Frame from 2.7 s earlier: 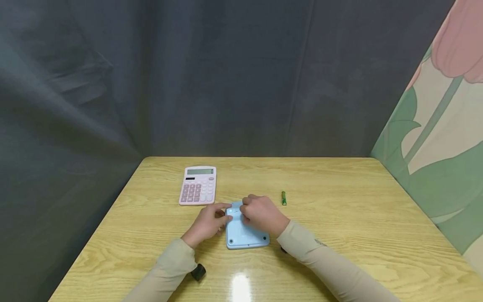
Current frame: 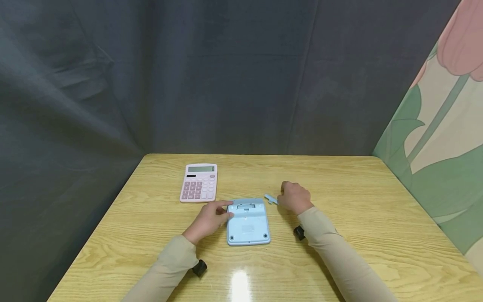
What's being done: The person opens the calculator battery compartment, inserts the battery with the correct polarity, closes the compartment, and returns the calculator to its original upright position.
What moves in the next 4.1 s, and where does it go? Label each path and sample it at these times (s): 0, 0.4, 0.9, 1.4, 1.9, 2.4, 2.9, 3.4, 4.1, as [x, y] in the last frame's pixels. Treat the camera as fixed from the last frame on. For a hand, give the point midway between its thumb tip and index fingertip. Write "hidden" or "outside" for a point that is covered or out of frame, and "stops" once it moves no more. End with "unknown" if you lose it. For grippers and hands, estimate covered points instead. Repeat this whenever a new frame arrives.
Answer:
green battery: hidden [267, 187] [243, 199] [242, 207] hidden hidden hidden hidden [247, 207]
right hand: [287, 196] [270, 188] [248, 200] [247, 206] [247, 208] [248, 208] [248, 211] [249, 210] [255, 209]

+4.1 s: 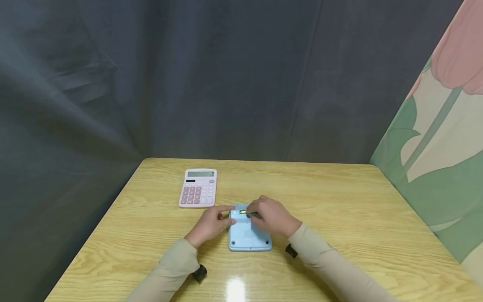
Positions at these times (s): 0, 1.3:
right hand: [254, 214] [271, 202]

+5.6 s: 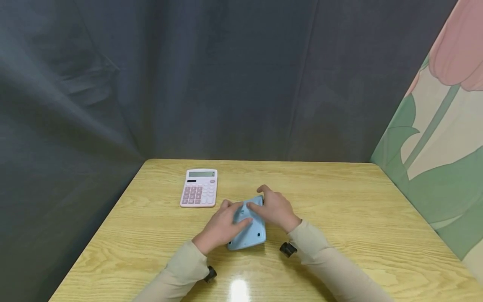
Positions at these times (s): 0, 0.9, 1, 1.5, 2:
light blue calculator: [248, 225] [241, 214] [241, 215] [243, 214] [245, 211]
left hand: [252, 210] [239, 205] stops
right hand: [258, 198] [235, 219] [236, 224] [243, 227] [243, 225]

